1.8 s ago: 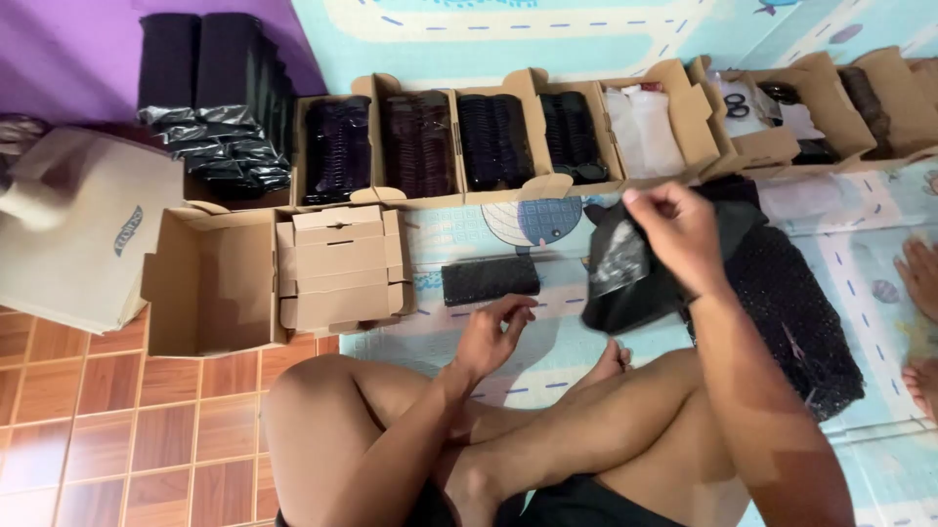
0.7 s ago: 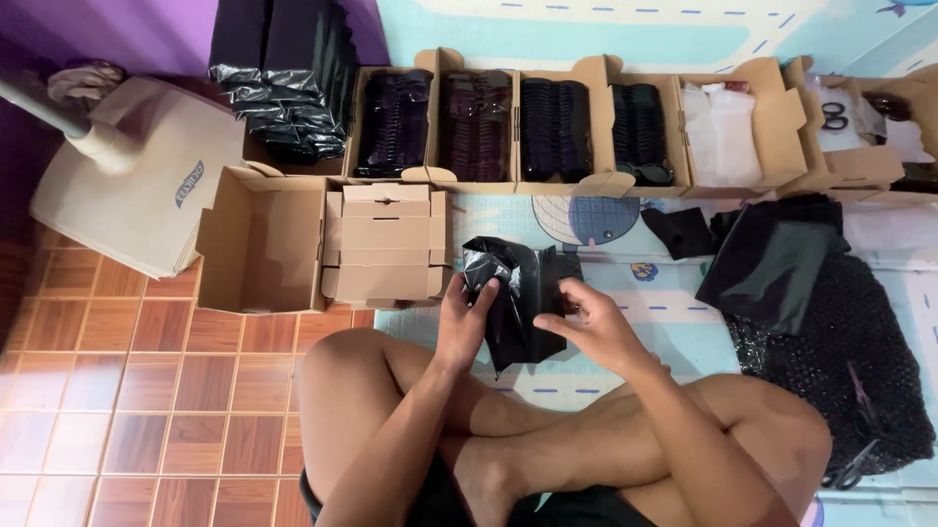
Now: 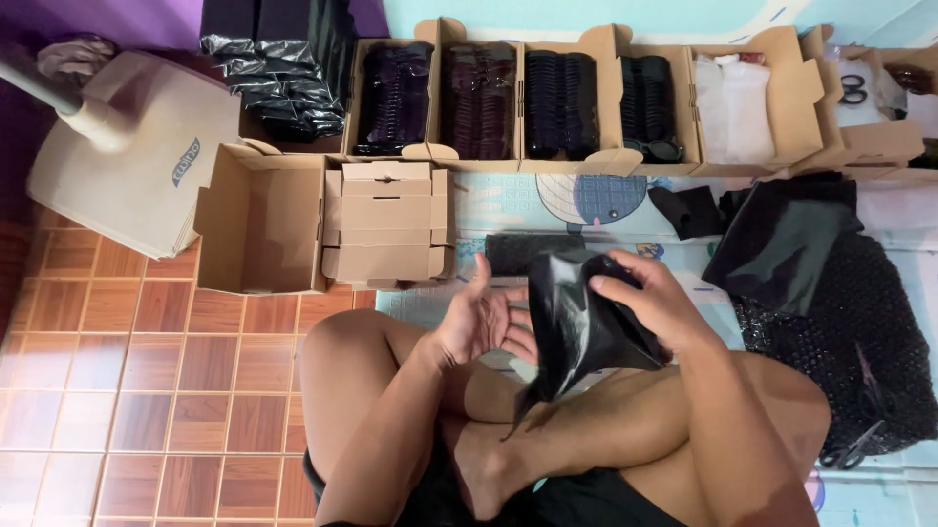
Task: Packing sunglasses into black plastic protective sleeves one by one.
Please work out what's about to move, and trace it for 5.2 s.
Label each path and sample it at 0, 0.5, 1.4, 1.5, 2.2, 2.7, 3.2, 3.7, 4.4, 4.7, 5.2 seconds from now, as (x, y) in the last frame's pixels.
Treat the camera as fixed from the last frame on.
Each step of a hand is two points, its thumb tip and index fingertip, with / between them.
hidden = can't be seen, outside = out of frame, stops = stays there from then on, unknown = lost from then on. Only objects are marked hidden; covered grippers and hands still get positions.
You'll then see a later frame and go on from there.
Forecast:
black plastic mailer sleeve: (583, 322) (539, 313) (423, 236) (420, 237) (414, 231) stops
black bubble-wrapped sunglasses box: (531, 252) (531, 252) (531, 252) (529, 255) (525, 283) (541, 299) (499, 301) (529, 293) (500, 292) (499, 294) (516, 270)
left hand: (473, 254)/(556, 304) (505, 258)/(512, 256) (368, 236)/(332, 259) (366, 241)/(315, 253) (508, 292)/(523, 293) (535, 299)/(528, 274) (525, 275)/(511, 272) (536, 280)/(524, 262) (521, 261)/(513, 268) (516, 260)/(507, 273) (510, 238)/(503, 259)
right hand: (586, 289)/(582, 269) (595, 246)/(556, 245) (565, 249)/(567, 239) (558, 260)/(562, 238) (537, 302)/(537, 267) (552, 281)/(558, 278) (525, 313)/(527, 273) (546, 289)/(545, 257) (517, 326)/(523, 260) (518, 318)/(517, 265) (550, 270)/(535, 267)

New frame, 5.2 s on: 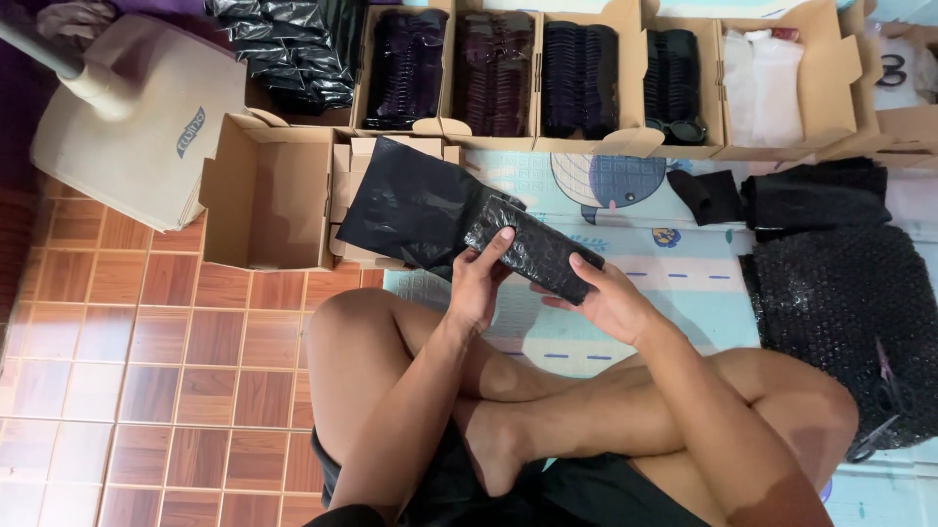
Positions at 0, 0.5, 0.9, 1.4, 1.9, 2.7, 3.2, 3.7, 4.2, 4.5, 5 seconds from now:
black plastic mailer sleeve: (419, 208) (419, 208) (419, 208) (429, 206) (426, 208) (421, 207) (429, 200) (467, 193) (464, 197) (449, 199) (448, 199)
black bubble-wrapped sunglasses box: (533, 250) (542, 236) (550, 229) (585, 220) (577, 235) (570, 241) (561, 243) (558, 248) (563, 240) (548, 254) (540, 260)
left hand: (522, 219)/(513, 241) (507, 209)/(500, 220) (498, 203)/(489, 186) (485, 255)/(470, 238) (479, 251)/(463, 235) (459, 233)/(449, 232) (461, 219)/(454, 226) (490, 219)/(487, 224) (513, 250)/(504, 274) (501, 230)/(503, 208) (505, 231)/(504, 230)
right hand: (562, 253)/(546, 250) (566, 240)/(576, 220) (584, 240)/(588, 220) (613, 218)/(620, 210) (607, 232)/(611, 222) (596, 239)/(600, 227) (588, 238)/(593, 226) (584, 239)/(583, 230) (589, 235)/(590, 225) (568, 247)/(569, 232) (553, 252)/(555, 239)

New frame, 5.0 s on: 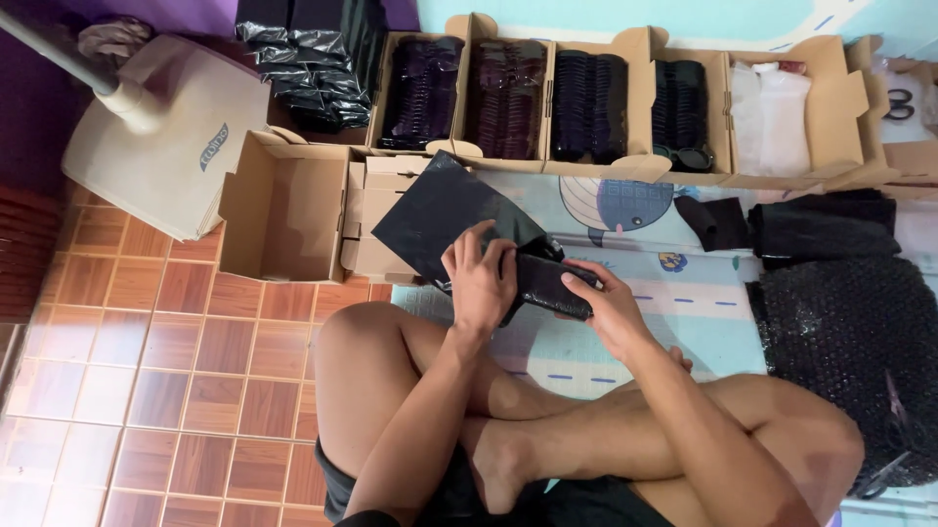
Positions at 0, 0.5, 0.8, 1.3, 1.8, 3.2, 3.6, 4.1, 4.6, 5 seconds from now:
black plastic mailer sleeve: (457, 220) (533, 221) (531, 227) (547, 238) (526, 241) (537, 252) (533, 254) (543, 258) (541, 252) (496, 221)
black bubble-wrapped sunglasses box: (545, 283) (572, 270) (580, 272) (579, 295) (564, 298) hidden hidden hidden hidden hidden
left hand: (512, 253)/(510, 252) (539, 270)/(521, 255) (480, 229)/(479, 235) (556, 256)/(544, 260) (495, 229)/(496, 244) (508, 244)/(501, 248) (481, 233)/(476, 239) (523, 245)/(516, 255) (521, 232)/(514, 247) (435, 201)/(453, 210)
right hand: (558, 275)/(560, 262) (592, 253)/(591, 248) (584, 259)/(590, 248) (580, 267)/(606, 275) (562, 275)/(608, 256) (562, 292)/(605, 251) (559, 286)/(602, 251) (560, 299)/(606, 256) (546, 299)/(602, 246) (639, 265)/(659, 232)

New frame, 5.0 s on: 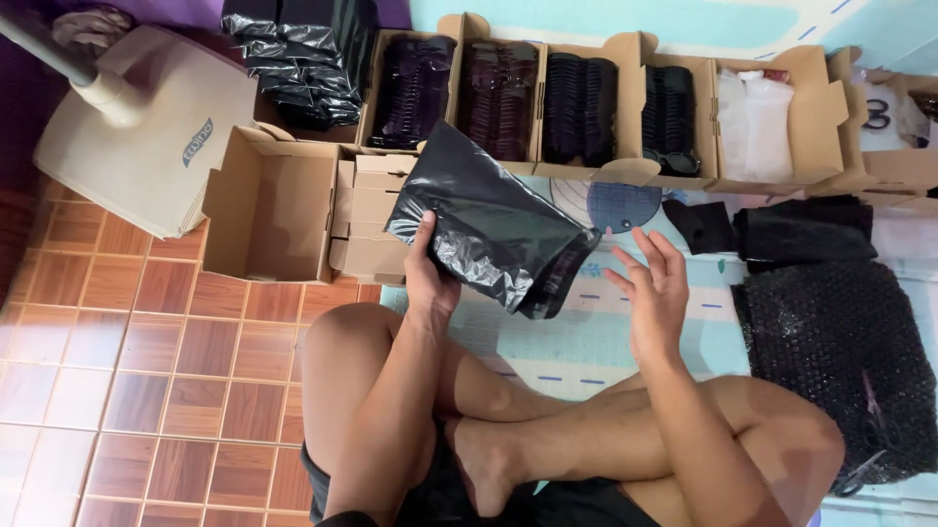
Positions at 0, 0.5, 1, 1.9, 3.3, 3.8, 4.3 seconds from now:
black plastic mailer sleeve: (491, 222) (549, 269) (560, 276) (575, 268) (560, 203) (546, 189) (573, 243)
left hand: (430, 202)/(448, 211) (523, 237)/(513, 247) (529, 249)/(520, 253) (526, 278)/(494, 206) (477, 215)/(481, 211) (475, 226)/(483, 220) (456, 226)/(500, 250)
right hand: (632, 268)/(652, 236) (602, 255)/(614, 242) (606, 255)/(617, 241) (612, 258)/(610, 264) (634, 272)/(633, 277) (566, 291)/(611, 253) (593, 275)/(593, 262)

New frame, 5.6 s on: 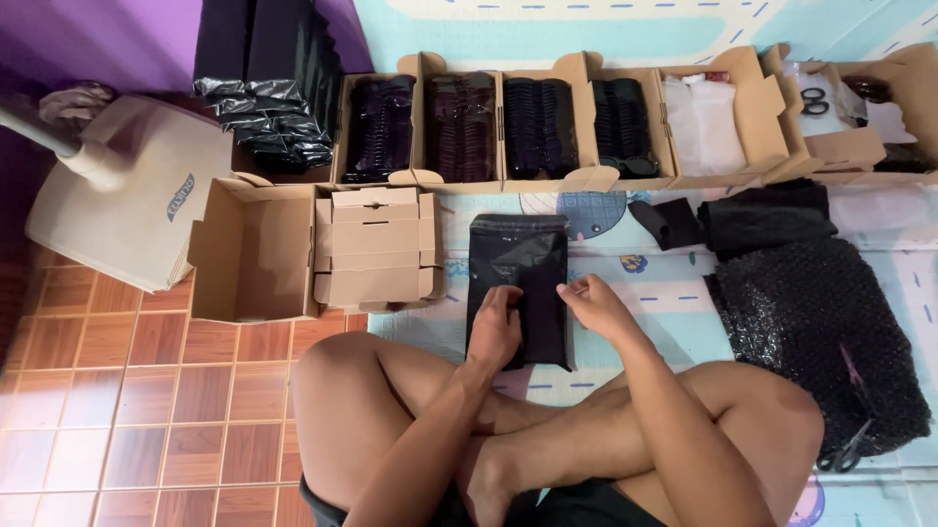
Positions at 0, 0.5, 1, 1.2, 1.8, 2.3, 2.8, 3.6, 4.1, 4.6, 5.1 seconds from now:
black plastic mailer sleeve: (519, 290) (520, 292) (522, 290) (513, 280) (509, 265) (517, 285) (518, 284) (520, 294) stops
left hand: (510, 312)/(518, 294) (511, 327)/(517, 281) (513, 313)/(522, 262) (500, 305)/(496, 259) (506, 322)/(506, 297) (507, 338)/(512, 304) (509, 296)/(515, 290) (512, 336)/(522, 289) (479, 257)/(469, 257) (480, 252)/(478, 256) (486, 247)/(494, 256)
right hand: (558, 286)/(574, 290) (556, 321)/(567, 299) (550, 323)/(561, 297) (548, 307)/(552, 280) (549, 349)/(566, 346) (570, 367)/(576, 376) (554, 272)/(561, 277) (553, 302)/(548, 279) (571, 254)/(582, 262) (567, 258)/(569, 267) (572, 248)/(568, 259)

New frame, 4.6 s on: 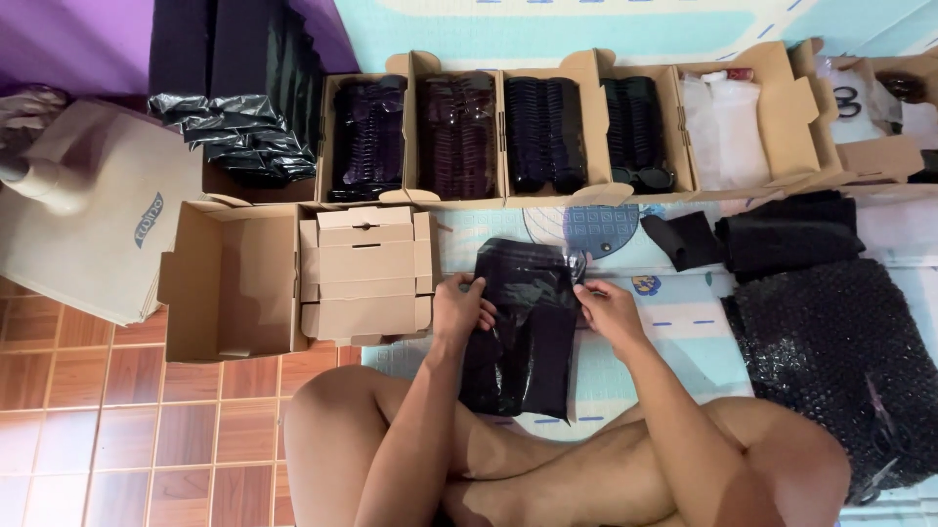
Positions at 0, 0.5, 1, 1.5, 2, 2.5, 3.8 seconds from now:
black plastic mailer sleeve: (522, 328) (523, 326) (522, 327) (520, 344) (516, 362) (520, 362) (520, 349)
left hand: (482, 282)/(479, 283) (488, 274)/(496, 282) (484, 277)/(497, 278) (453, 257)/(482, 278) (490, 301)/(487, 296) (479, 323)/(455, 304) (537, 420)/(552, 356)
right hand: (576, 286)/(577, 294) (582, 275)/(577, 285) (586, 269)/(572, 287) (596, 279)/(579, 296) (574, 325)/(558, 333) (571, 338)/(558, 348) (575, 313)/(590, 316)

